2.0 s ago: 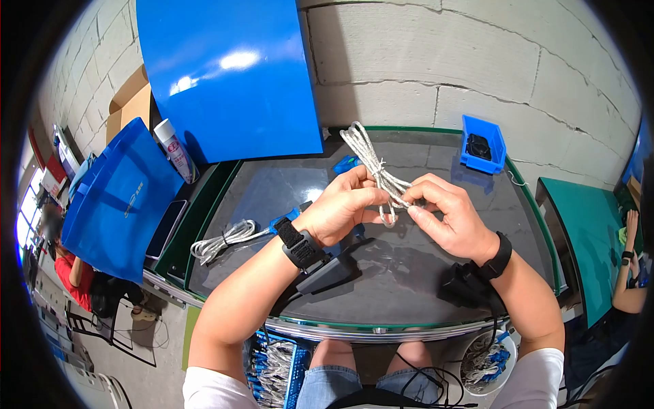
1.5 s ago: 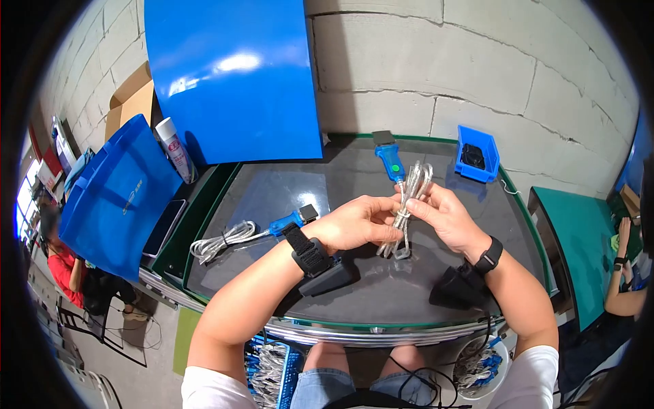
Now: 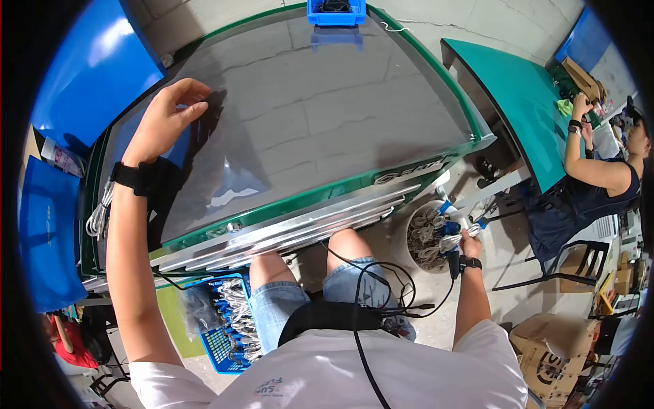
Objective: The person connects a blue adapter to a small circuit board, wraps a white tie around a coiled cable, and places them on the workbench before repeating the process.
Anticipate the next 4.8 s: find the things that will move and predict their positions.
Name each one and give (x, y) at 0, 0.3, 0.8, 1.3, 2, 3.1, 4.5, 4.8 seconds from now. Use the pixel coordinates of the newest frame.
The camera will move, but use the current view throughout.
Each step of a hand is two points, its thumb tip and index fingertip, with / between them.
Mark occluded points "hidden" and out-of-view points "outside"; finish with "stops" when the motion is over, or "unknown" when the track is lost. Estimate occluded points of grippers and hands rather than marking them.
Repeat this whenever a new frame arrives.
coiled silver cable with blue adapter: (104, 210) (104, 210) (104, 210) (93, 120) (167, 61) (137, 74) (139, 81) (138, 83)
small circuit board with green terminals: (158, 135) (158, 135) (158, 135) (174, 50) (186, 51) (185, 76) (195, 75) (195, 84)
left hand: (203, 107)/(207, 95) (198, 99)/(201, 84) (115, 187)/(109, 164) (113, 130)/(119, 125) (161, 87)/(150, 62) (140, 96)/(143, 64) (132, 75)/(141, 90) (134, 82)/(151, 82)
right hand: (463, 228)/(464, 233) (466, 232)/(464, 232) (511, 162)/(511, 148) (231, 89)/(230, 64) (209, 64)/(203, 60) (174, 87)/(172, 60) (175, 84)/(190, 85) (177, 100)/(173, 77)

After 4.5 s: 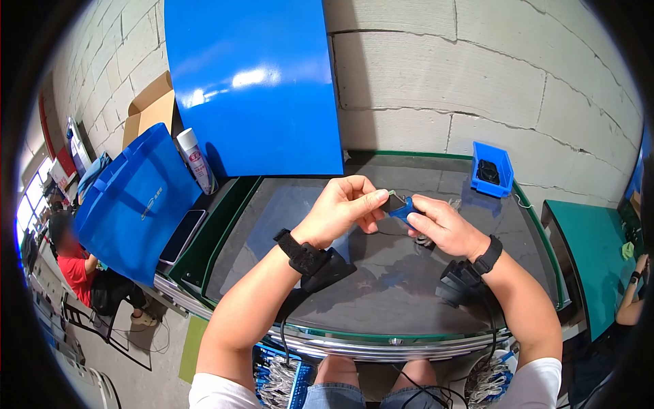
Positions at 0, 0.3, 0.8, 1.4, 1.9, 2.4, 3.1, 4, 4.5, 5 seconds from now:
coiled silver cable with blue adapter: (408, 212) (410, 215) (410, 213) (407, 213) (404, 212) (405, 212) (410, 207) (418, 200) (412, 207) (413, 206)
small circuit board with green terminals: (392, 201) (392, 210) (385, 207) (378, 207) (375, 206) (377, 205) (384, 197) (361, 185) (374, 197) (371, 186)
left hand: (385, 191)/(378, 205) (396, 204)/(390, 204) (388, 208)/(385, 201) (382, 201)/(382, 200) (378, 200)/(378, 200) (382, 203)/(381, 197) (385, 197)/(383, 190) (358, 177)/(370, 171) (367, 186)/(384, 181) (375, 197)/(374, 178)
right hand: (407, 219)/(412, 222) (404, 231)/(405, 210) (406, 225)/(406, 204) (405, 225)/(405, 205) (402, 226)/(403, 206) (403, 224)/(406, 205) (404, 219)/(411, 199) (410, 210)/(416, 194) (403, 221)/(408, 200) (404, 219)/(409, 198)

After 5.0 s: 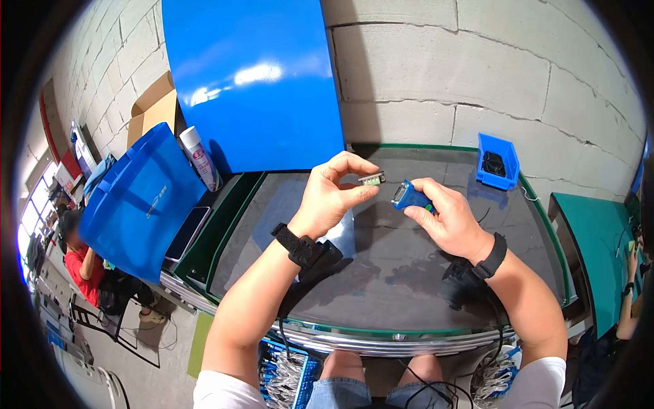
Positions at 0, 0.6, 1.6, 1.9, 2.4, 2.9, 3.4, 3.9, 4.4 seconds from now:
coiled silver cable with blue adapter: (415, 198) (415, 199) (411, 204) (411, 203) (410, 205) (411, 204) (398, 192) (397, 200) (395, 196)
small circuit board with green terminals: (373, 179) (382, 189) (382, 191) (383, 192) (384, 194) (385, 192) (351, 168) (354, 169) (338, 154)
left hand: (377, 190)/(375, 171) (376, 180)/(383, 169) (382, 192)/(381, 178) (382, 192)/(381, 178) (386, 197)/(383, 181) (392, 202)/(391, 178) (366, 169)/(367, 163) (361, 164)/(374, 165) (373, 174)/(384, 168)
right hand: (407, 212)/(411, 191) (406, 214)/(411, 191) (404, 218)/(407, 193) (403, 218)/(407, 192) (403, 220)/(407, 195) (400, 218)/(405, 194) (413, 213)/(414, 195) (410, 216)/(405, 209) (404, 219)/(402, 190)

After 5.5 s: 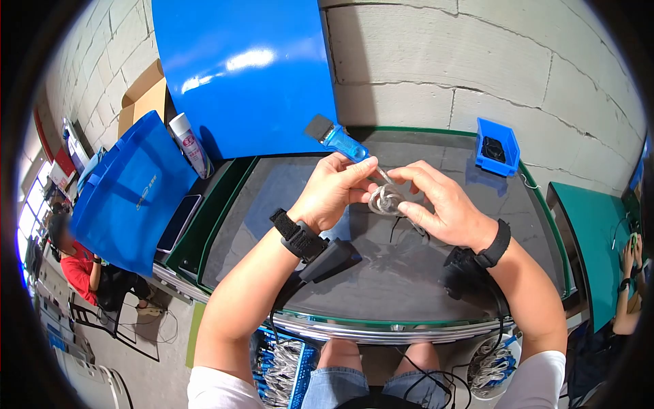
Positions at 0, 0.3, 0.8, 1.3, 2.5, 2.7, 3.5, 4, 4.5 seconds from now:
coiled silver cable with blue adapter: (382, 189) (396, 190) (404, 185) (404, 188) (399, 192) (400, 192) (382, 191) (375, 172) (380, 177)
small circuit board with green terminals: (319, 128) (315, 136) (308, 181) (309, 173) (311, 170) (306, 173) (304, 168) (277, 156) (354, 235)
left hand: (375, 161)/(374, 161) (378, 161)/(377, 154) (400, 195)/(392, 170) (388, 186)/(396, 177) (390, 178)/(390, 179) (393, 180)/(394, 169) (399, 206)/(397, 173) (387, 181)/(382, 147) (399, 207)/(388, 162)
right hand: (405, 208)/(397, 177) (399, 216)/(391, 174) (409, 203)/(397, 164) (412, 195)/(404, 160) (410, 197)/(401, 168) (412, 191)/(410, 169) (416, 180)/(412, 189) (412, 177)/(404, 179) (397, 204)/(390, 200)

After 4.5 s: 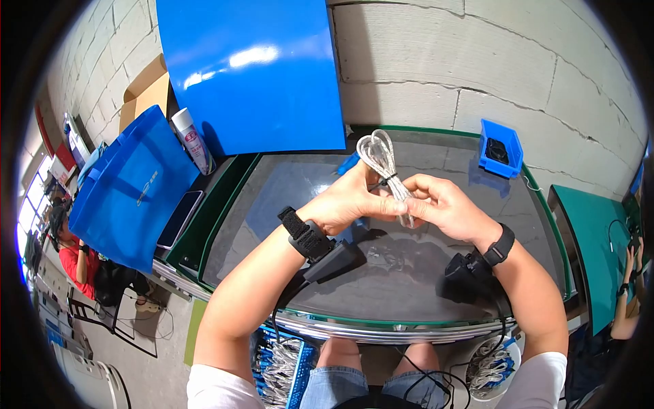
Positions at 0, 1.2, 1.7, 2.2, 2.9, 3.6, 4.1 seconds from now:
coiled silver cable with blue adapter: (386, 176) (381, 176) (381, 178) (384, 178) (380, 175) (368, 169) (384, 180)
small circuit board with green terminals: (359, 234) hidden hidden hidden hidden (359, 256) hidden
left hand: (405, 206)/(394, 161) (396, 208)/(391, 164) (392, 208)/(390, 168) (397, 211)/(395, 171) (393, 195)/(391, 167) (381, 170)/(383, 163) (394, 197)/(400, 182)
right hand: (403, 203)/(396, 199) (401, 202)/(385, 196) (399, 213)/(390, 197) (408, 207)/(400, 191) (409, 206)/(393, 183) (417, 182)/(413, 195) (415, 190)/(402, 168)

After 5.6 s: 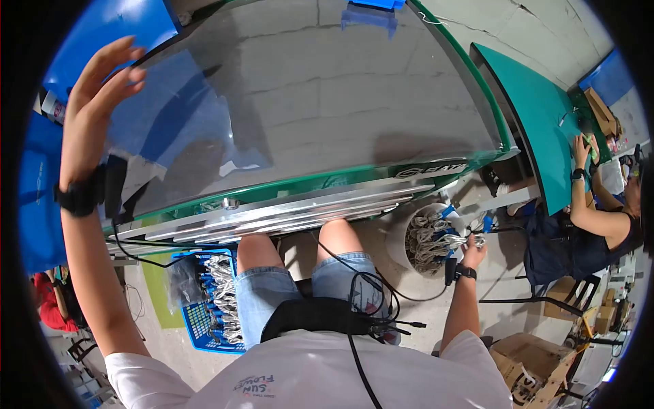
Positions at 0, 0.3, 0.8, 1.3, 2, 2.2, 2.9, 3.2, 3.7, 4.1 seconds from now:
coiled silver cable with blue adapter: (466, 237) (443, 237) hidden hidden hidden hidden hidden hidden hidden hidden
bunch of coiled cables with blue adapters: hidden hidden hidden hidden (224, 275) (236, 278) (207, 304) (132, 312) (78, 162) (106, 146)
left hand: (125, 70)/(133, 41) (70, 191)/(68, 170) (146, 287)/(143, 284) (220, 287)/(219, 290) (231, 267)/(227, 289) (239, 274)/(239, 291) (208, 302)/(211, 297) (149, 322)/(138, 306) (69, 202)/(61, 160) (88, 187)/(83, 129)
right hand: (472, 235)/(476, 236) (430, 240)/(436, 238) (487, 211)/(491, 203) (322, 141)/(314, 100) (297, 125)/(310, 98) (298, 125)/(316, 99) (279, 127)/(282, 116) (254, 144)/(256, 134) (264, 153)/(267, 146) (264, 159)/(271, 149)

